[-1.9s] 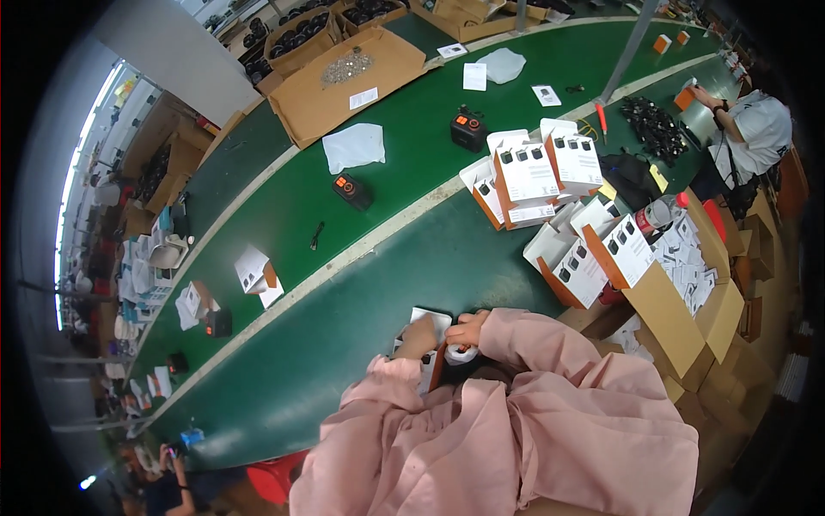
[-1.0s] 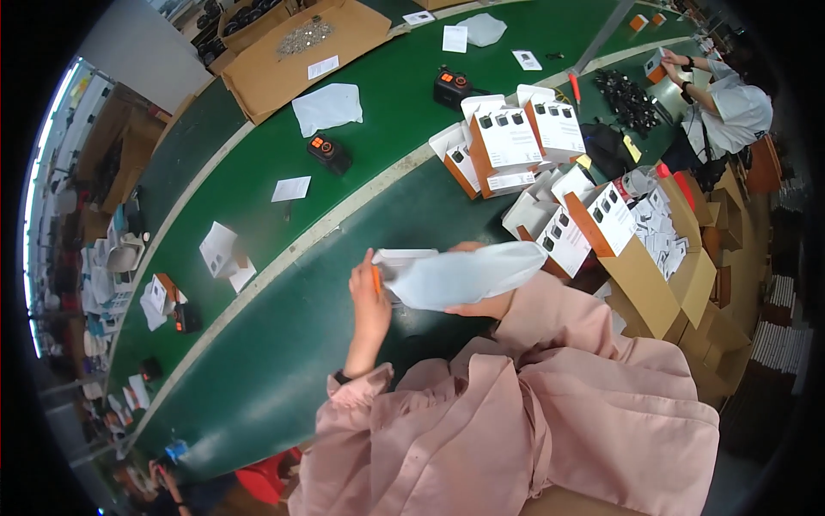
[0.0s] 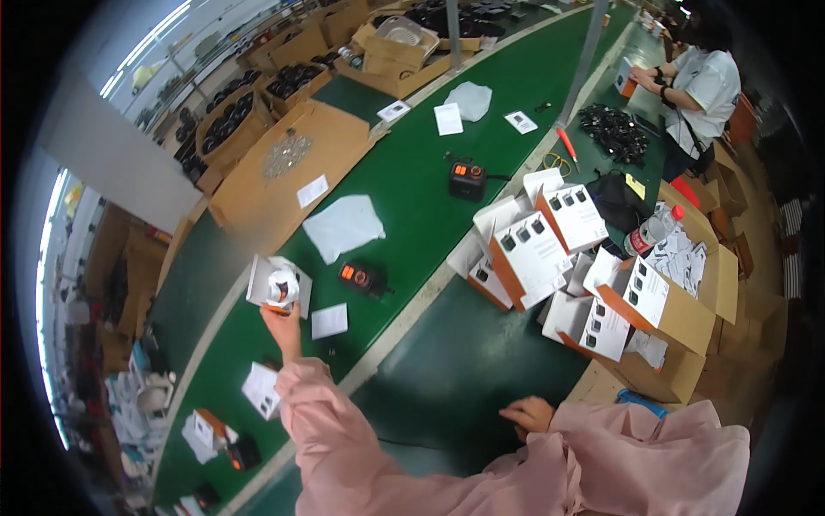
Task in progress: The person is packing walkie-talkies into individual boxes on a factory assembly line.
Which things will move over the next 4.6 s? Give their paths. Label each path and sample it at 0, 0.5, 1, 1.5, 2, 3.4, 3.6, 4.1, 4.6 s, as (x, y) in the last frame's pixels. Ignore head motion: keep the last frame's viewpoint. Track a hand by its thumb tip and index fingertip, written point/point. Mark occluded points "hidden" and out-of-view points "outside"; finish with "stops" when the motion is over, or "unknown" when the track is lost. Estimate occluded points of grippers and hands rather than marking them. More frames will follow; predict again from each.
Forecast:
white and orange product box: (278, 286) (336, 213) stops
walkie-talkie wrapped in white bag: (281, 286) (342, 205) stops
black walkie-talkie with orange buttons: (467, 179) (493, 161) (442, 277) (465, 339) stops
black walkie-talkie with orange buttons: (362, 277) (362, 277) (362, 277) (379, 265) (449, 322) hidden hidden hidden hidden
left hand: (298, 303)/(273, 297) (470, 173)/(489, 149) (432, 307)/(432, 271) (369, 265)/(383, 237) (448, 305)/(441, 291) (510, 70)/(508, 91) (516, 73)/(513, 94) (491, 74)/(482, 95) (511, 89)/(467, 102)
right hand: (516, 427)/(503, 414) (519, 404)/(505, 395) (528, 430)/(512, 425) (517, 430)/(502, 423) (509, 421)/(494, 415) (548, 378)/(539, 369) (551, 376)/(542, 366) (545, 370)/(537, 362) (538, 361)/(530, 352)

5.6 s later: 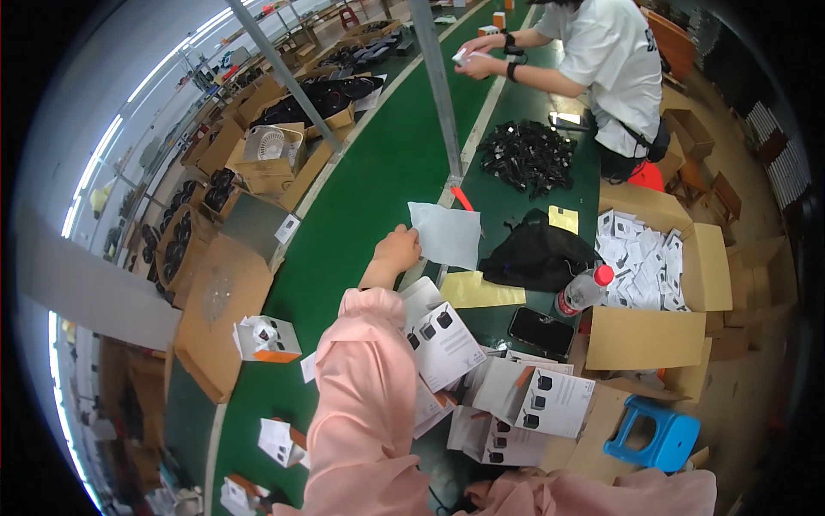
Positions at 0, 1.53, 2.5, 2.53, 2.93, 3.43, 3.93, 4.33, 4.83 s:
black walkie-talkie with orange buttons: (367, 478) (367, 478) (371, 471) (372, 477) outside outside outside outside outside
white plastic bag: (345, 496) (345, 496) (345, 496) (345, 496) (345, 496) (354, 496) outside outside outside
white plastic bag: (446, 235) outside outside stops
white and orange product box: (281, 441) (281, 441) (283, 413) (282, 417) (392, 512) stops
left hand: (417, 255)/(422, 241) outside (291, 426)/(261, 418) (294, 433)/(259, 425) outside/(416, 506) (329, 491)/(322, 481) outside/(342, 504) outside outside
right hand: (463, 431)/(454, 426) (477, 489)/(468, 490) (377, 486)/(359, 458) (379, 494)/(362, 466) outside outside outside outside outside

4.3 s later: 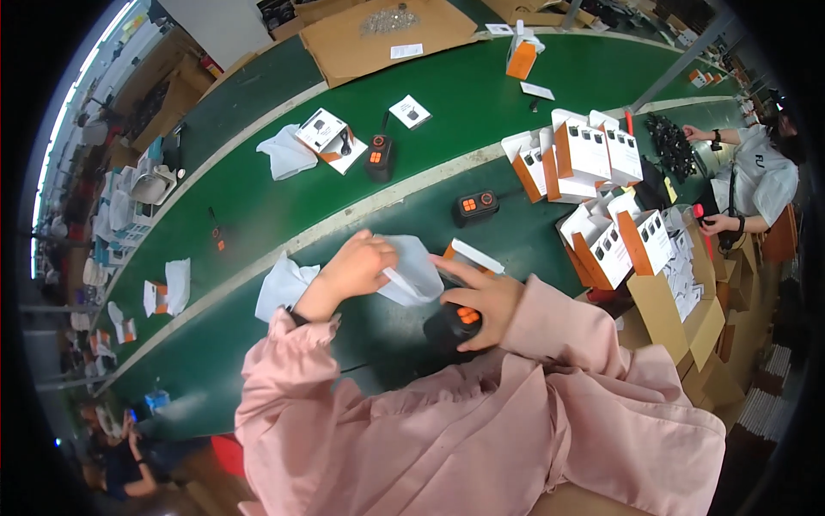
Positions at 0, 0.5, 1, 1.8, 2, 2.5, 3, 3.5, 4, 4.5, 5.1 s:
black walkie-talkie with orange buttons: (452, 325) (429, 330) (409, 322) (402, 348) (396, 348) (473, 311) (454, 331) (419, 297) (370, 167) (454, 83) (454, 83)
black walkie-talkie with orange buttons: (476, 206) (476, 206) (476, 206) (476, 206) (476, 206) (476, 206) (476, 206) (476, 206) (470, 204) (465, 226) (469, 231)
white plastic bag: (409, 270) (388, 351) (411, 354) (407, 361) (394, 361) (470, 310) (472, 323) (419, 300) (372, 168) (458, 87) (458, 87)
white and orange product box: (472, 259) (472, 259) (472, 259) (472, 259) (472, 259) (471, 264) (450, 284) (419, 278) (369, 167) (428, 86) (428, 86)
white and orange product box: (329, 138) (329, 138) (329, 138) (329, 138) (329, 138) (329, 138) (329, 138) (329, 138) (329, 138) (410, 71) (414, 43)
left hand: (385, 276)/(391, 267) (368, 331)/(382, 332) (399, 363)/(406, 360) (387, 378)/(391, 368) (388, 383)/(394, 369) (458, 258)/(454, 228) (431, 286)/(423, 265) (404, 294)/(401, 279) (384, 209)/(360, 189) (412, 100)/(392, 95) (416, 63)/(385, 49)
right hand: (470, 344)/(451, 302) (452, 345)/(423, 309) (422, 329)/(418, 285) (433, 328)/(428, 314) (420, 332)/(408, 317) (480, 327)/(469, 268) (467, 351)/(463, 308) (425, 307)/(410, 285) (482, 221)/(473, 185) (471, 238)/(458, 206) (473, 240)/(461, 208)

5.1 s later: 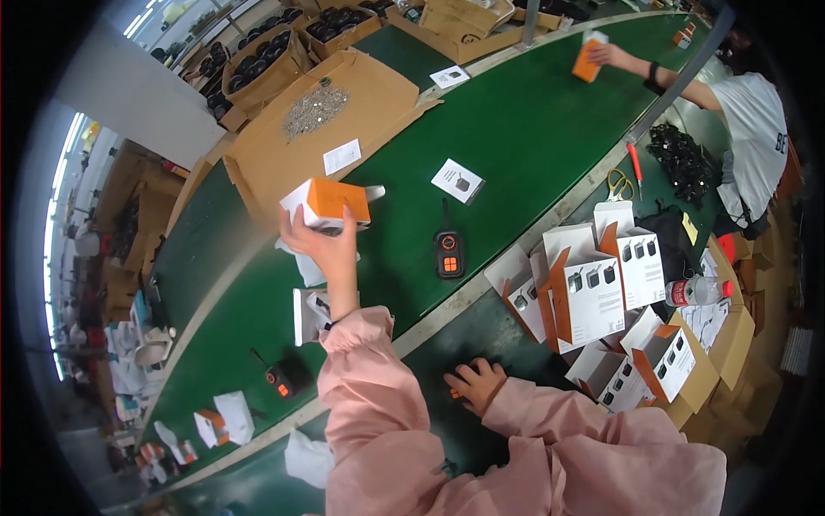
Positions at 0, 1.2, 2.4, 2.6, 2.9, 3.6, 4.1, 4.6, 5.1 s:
black walkie-talkie with orange buttons: (464, 386) (462, 369) (495, 418) (495, 422) (457, 470) (498, 472) (498, 466) stops
white and orange product box: (329, 206) (525, 405) (531, 396) stops
white plastic bag: (304, 262) (304, 262) (321, 226) (294, 255) (417, 425) (450, 446) (466, 428) (479, 412) (478, 412)
black walkie-talkie with orange buttons: (449, 254) (449, 254) (449, 254) (449, 254) (449, 254) (449, 254) (511, 200) (472, 325) (463, 363)
black walkie-talkie with orange buttons: (286, 378) (286, 378) (286, 378) (286, 378) (286, 378) (286, 378) (286, 378) (286, 378) (351, 308)
left hand: (348, 210)/(302, 207) (471, 398)/(457, 357) (317, 247)/(314, 239) (265, 302)/(270, 284) (375, 457)/(406, 444) (434, 438)/(433, 422) (516, 180)/(543, 171) (464, 345)/(458, 313) (372, 316)/(339, 295)
right hand: (469, 402)/(449, 377) (533, 423)/(549, 381) (500, 440)/(498, 400) (504, 443)/(501, 406) (480, 478)/(455, 463) (519, 483)/(495, 466) (509, 466)/(495, 436) (518, 469)/(497, 445) (512, 477)/(494, 451)

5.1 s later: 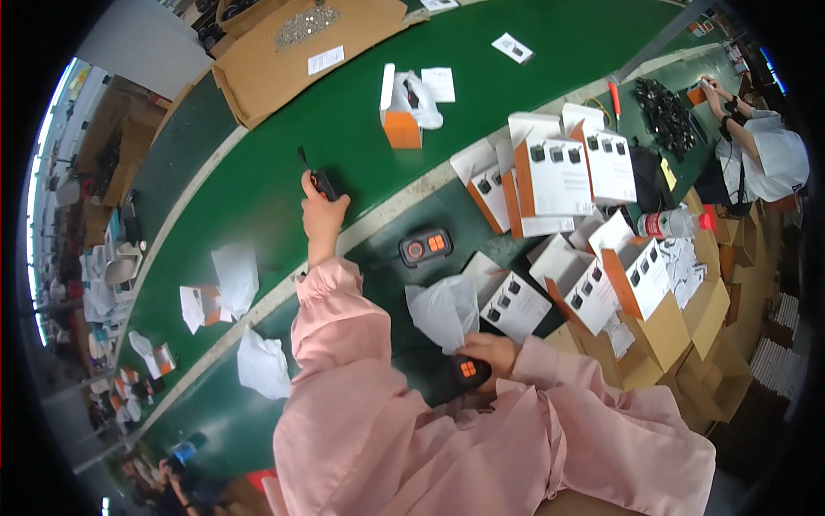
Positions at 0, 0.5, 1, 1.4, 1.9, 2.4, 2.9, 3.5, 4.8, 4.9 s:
black walkie-talkie with orange buttons: (462, 373) (456, 388) (475, 384) (477, 362) (493, 348) (427, 351) (442, 363) (431, 415) (400, 382) (401, 380)
white plastic bag: (263, 362) (263, 362) (263, 362) (263, 362) (263, 362) (263, 362) (269, 353) (371, 430) (406, 402) (407, 401)
white plastic bag: (443, 311) (417, 340) (411, 369) (431, 394) (373, 419) (360, 441) hidden hidden hidden hidden
black walkie-talkie with orange buttons: (322, 187) (356, 305) (359, 288) stops
left hand: (343, 196)/(313, 172) (355, 314)/(347, 283) (398, 379)/(398, 372) (406, 394)/(406, 388) (355, 424)/(353, 408) (351, 449)/(345, 451) (287, 367)/(284, 368) (367, 429)/(373, 422) (389, 415)/(394, 408) (389, 415)/(394, 409)
right hand: (477, 389)/(458, 353) (474, 393)/(451, 375) (491, 399)/(479, 359) (496, 376)/(490, 328) (511, 357)/(502, 320) (440, 353)/(438, 330) (446, 373)/(446, 336) (458, 422)/(425, 405) (437, 350)/(446, 345) (433, 354)/(441, 348)

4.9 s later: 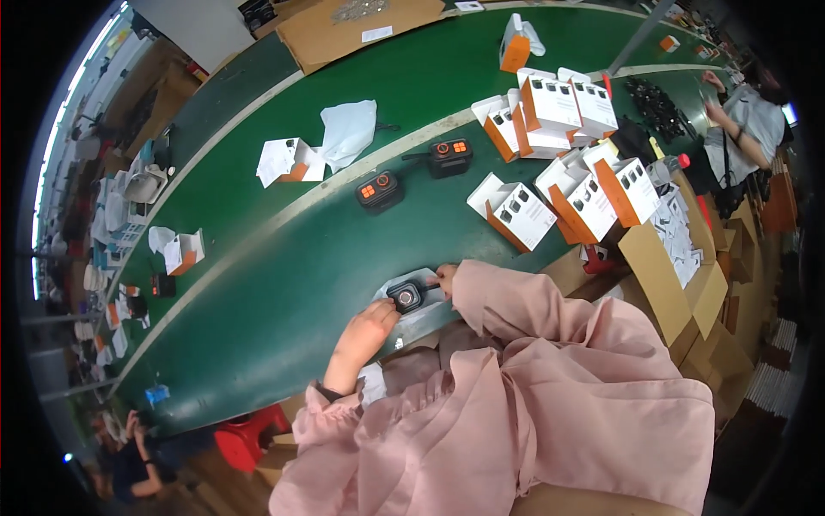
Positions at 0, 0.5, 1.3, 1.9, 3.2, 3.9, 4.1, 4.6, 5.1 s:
black walkie-talkie with orange buttons: (406, 297) hidden hidden (474, 240) hidden hidden hidden (291, 170) (287, 117)
white plastic bag: (414, 307) (419, 316) (498, 287) (493, 232) (452, 227) (456, 242) (465, 246) (294, 168) (290, 117)
white and orange product box: (514, 213) (514, 213) (476, 239) (446, 238) (444, 230) (453, 219) (462, 230) (290, 170) (286, 117)
white plastic bag: (348, 133) (348, 133) (348, 133) (348, 133) (348, 133) (348, 133) (348, 133) (430, 112) (405, 207)
left hand: (393, 323)/(399, 316) (405, 306)/(413, 298) (459, 268)/(460, 265) (451, 281)/(452, 275) (450, 273)/(442, 264) (445, 271)/(442, 252) (455, 259)/(425, 226) (308, 193)/(276, 183) (361, 164)/(337, 140)
right hand: (438, 281)/(446, 279) (419, 310)/(401, 275) (523, 297)/(498, 272) (494, 255)/(491, 227) (487, 239)/(452, 225) (470, 247)/(449, 225) (463, 271)/(445, 243) (462, 120)/(451, 116) (468, 204)/(455, 193)

